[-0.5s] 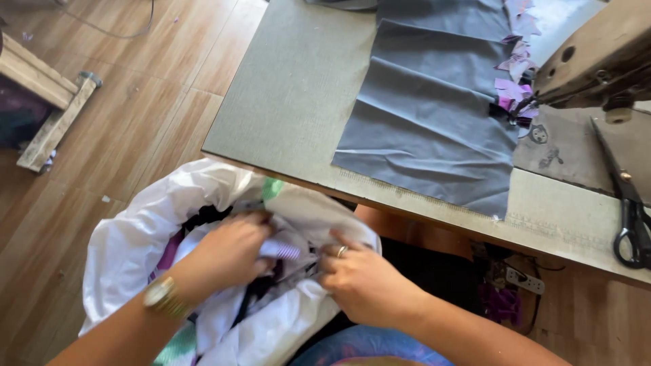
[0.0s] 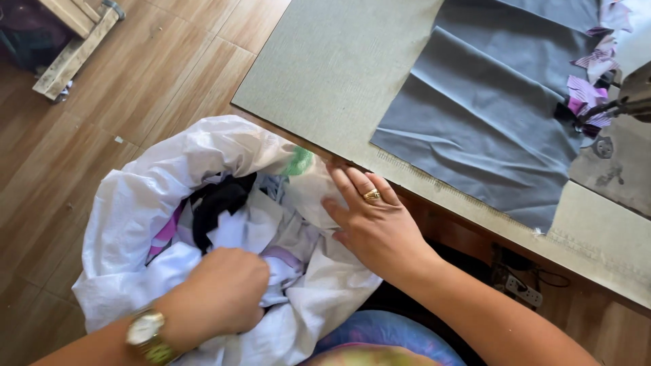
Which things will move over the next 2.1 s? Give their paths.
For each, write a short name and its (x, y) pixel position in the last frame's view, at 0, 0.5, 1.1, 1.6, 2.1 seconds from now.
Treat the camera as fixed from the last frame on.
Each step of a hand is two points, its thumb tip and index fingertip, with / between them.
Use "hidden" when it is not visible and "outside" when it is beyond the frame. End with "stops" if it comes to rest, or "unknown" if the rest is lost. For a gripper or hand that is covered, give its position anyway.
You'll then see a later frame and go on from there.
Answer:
white sack of fabric scraps: (224, 244) (241, 245) (245, 232) (255, 228) (244, 235)
pale lavender fabric scraps: (214, 259) (210, 242) (273, 236) (221, 199) (244, 215)
left hand: (251, 299)/(249, 292) (320, 231)/(302, 222) (263, 270)/(270, 238) (217, 241)/(230, 237) (337, 203)/(329, 211)
right hand: (333, 237)/(325, 201) (375, 181)/(372, 172) (376, 173)/(374, 167) (378, 168)/(376, 162) (366, 175)/(364, 165)

